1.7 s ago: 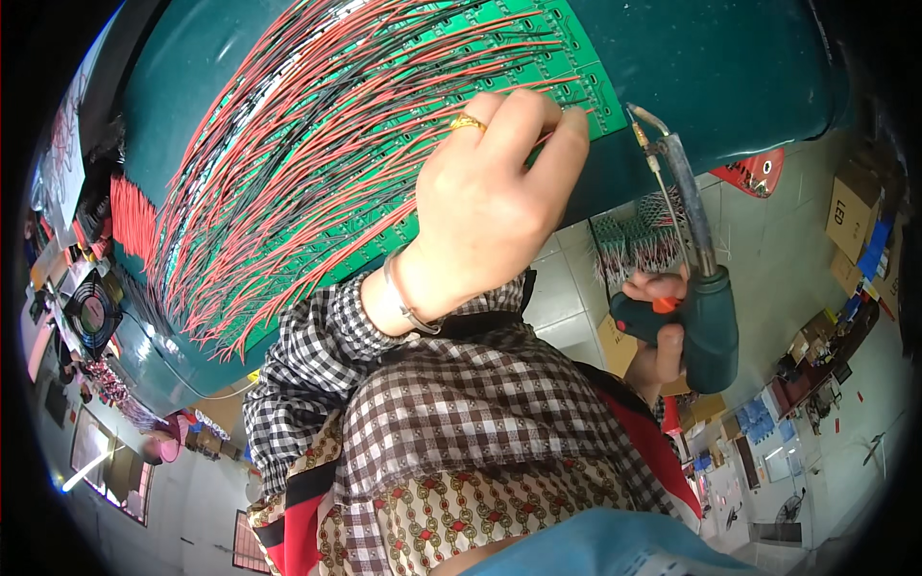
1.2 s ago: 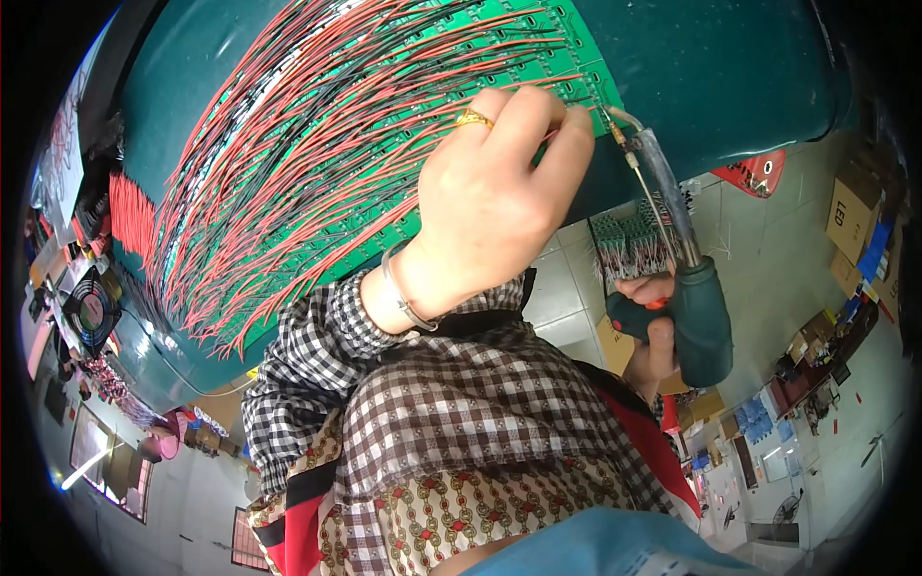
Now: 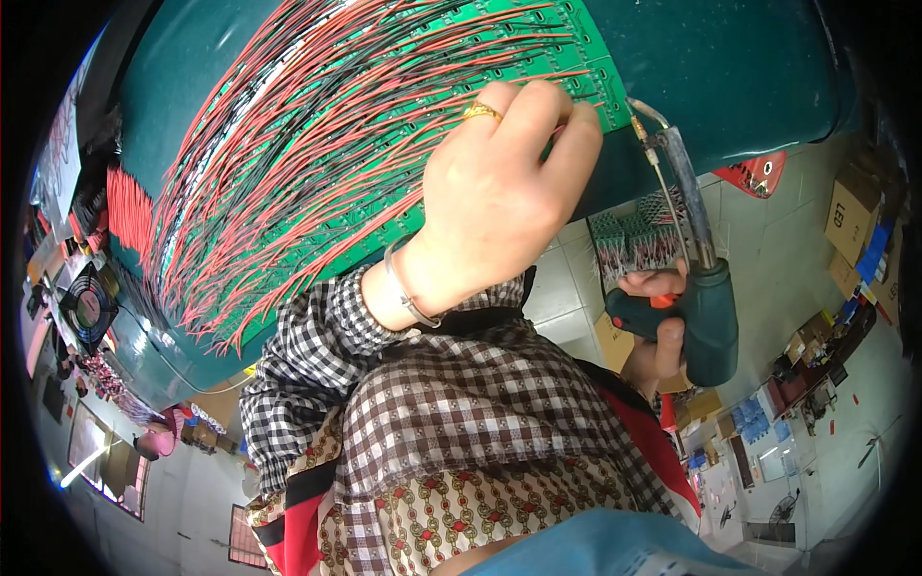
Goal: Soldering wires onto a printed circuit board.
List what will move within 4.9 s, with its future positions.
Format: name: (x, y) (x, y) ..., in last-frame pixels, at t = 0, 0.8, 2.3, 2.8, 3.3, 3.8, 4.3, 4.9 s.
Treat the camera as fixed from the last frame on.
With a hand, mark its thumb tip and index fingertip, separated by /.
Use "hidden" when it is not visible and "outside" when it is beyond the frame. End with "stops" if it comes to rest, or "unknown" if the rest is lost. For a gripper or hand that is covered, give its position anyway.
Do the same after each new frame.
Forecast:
teal soldering gun: (707, 288) (790, 263) (845, 209) (878, 212) (869, 166) (844, 146) (818, 136) (801, 162)
green circuit board with red and black wires: (396, 121) (376, 105) (386, 113) (350, 149) (333, 170) (303, 201) (342, 191) (342, 191)
left hand: (550, 140)/(586, 115) (523, 122)/(528, 30) (397, 144)/(337, 83) (327, 205)/(307, 148) (304, 235)/(250, 208) (300, 253)/(227, 273) (171, 298)/(151, 288) (169, 235)/(160, 227)
right hand: (672, 318)/(670, 254) (777, 293)/(763, 213) (857, 252)/(824, 153) (873, 247)/(853, 158) (874, 232)/(822, 99) (851, 223)/(795, 97) (815, 178)/(756, 76) (802, 222)/(751, 118)

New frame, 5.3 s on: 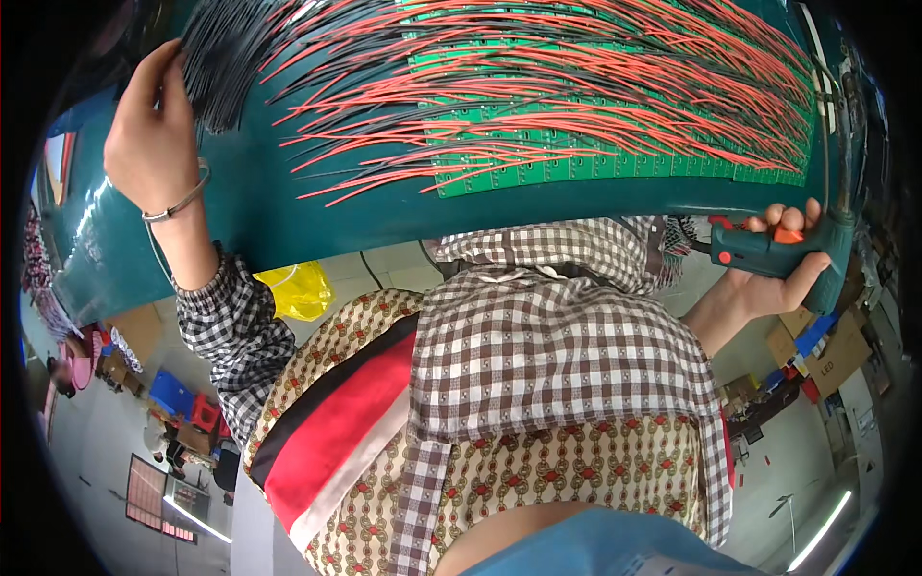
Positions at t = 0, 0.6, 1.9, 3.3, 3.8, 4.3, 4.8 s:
teal soldering gun: (830, 238) (842, 213) (831, 200) (829, 201) (820, 204) (801, 198) (800, 202)
small bunch of black wires: (184, 65) (166, 123) (419, 106) (348, 140) (317, 135) (424, 113) (377, 116)
left hand: (180, 57)/(175, 44) (175, 133)/(169, 101) (450, 148)/(436, 89) (308, 172)/(346, 124) (323, 196)/(330, 133) (412, 120)/(424, 99) (387, 127)/(400, 95)
right hand: (828, 273)/(810, 200) (840, 253)/(818, 175) (832, 238)/(804, 165) (829, 242)/(801, 164) (820, 251)/(790, 170) (798, 244)/(766, 156) (794, 253)/(765, 166)

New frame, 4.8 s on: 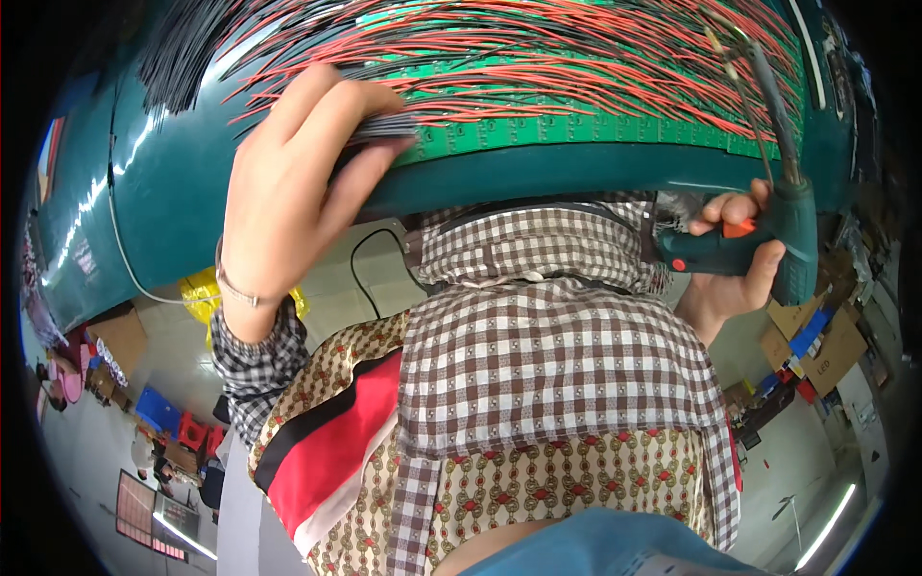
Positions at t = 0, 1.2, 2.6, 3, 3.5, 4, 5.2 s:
teal soldering gun: (789, 213) (671, 233) (656, 230) (661, 239) (728, 232) (845, 193) (848, 195)
small bunch of black wires: (372, 130) (368, 161) (377, 156) (378, 164) (389, 154) (88, 137) outside
left hand: (381, 141)/(396, 109) (373, 165)/(392, 132) (367, 167)/(398, 126) (374, 169)/(396, 138) (369, 173)/(389, 138) (107, 122)/(130, 91) outside
right hand: (785, 263)/(754, 179) (631, 295)/(620, 209) (616, 295)/(616, 226) (621, 305)/(617, 229) (699, 288)/(680, 195) (847, 222)/(815, 147) (855, 232)/(818, 168)

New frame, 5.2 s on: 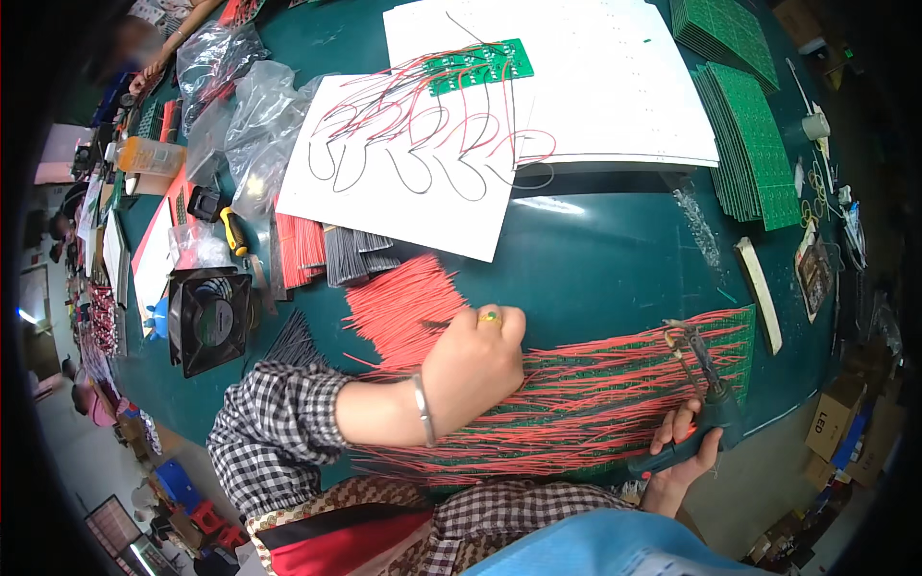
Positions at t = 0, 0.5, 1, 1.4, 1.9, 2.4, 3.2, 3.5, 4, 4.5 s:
teal soldering gun: (717, 408) (721, 443) (656, 478) (615, 497) (593, 507) (592, 505) (589, 513) (590, 509) (590, 506) (581, 507)
small bunch of black wires: (458, 324) (400, 422) (424, 466) (421, 469) (438, 460) stops
left hand: (493, 350)/(487, 342) (387, 424)/(403, 413) (413, 467)/(427, 464) (420, 470)/(429, 464) (437, 464)/(452, 456) (441, 461)/(458, 455) (438, 465)/(455, 459) (436, 460)/(453, 457) (437, 459)/(453, 455) (441, 465)/(451, 456)
right hand: (722, 429)/(690, 400) (719, 477)/(695, 424) (643, 516)/(635, 455) (593, 534)/(593, 483) (574, 535)/(575, 494) (570, 536)/(576, 484) (567, 540)/(576, 489) (571, 538)/(577, 488) (568, 535)/(575, 486) (560, 536)/(569, 486)

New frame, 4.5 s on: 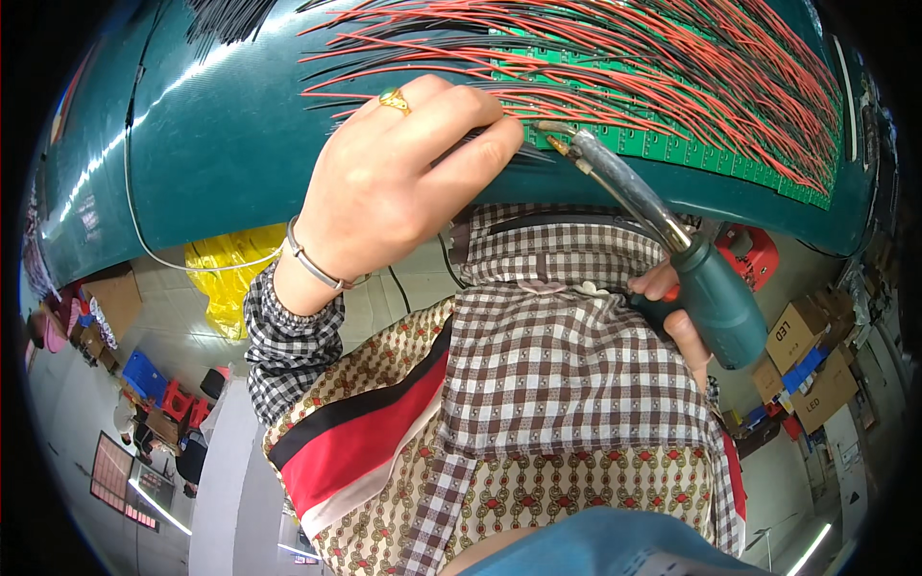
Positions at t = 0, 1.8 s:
left hand: (474, 159)/(507, 124) (491, 154)/(532, 119)
right hand: (670, 321)/(670, 236) (688, 332)/(686, 259)

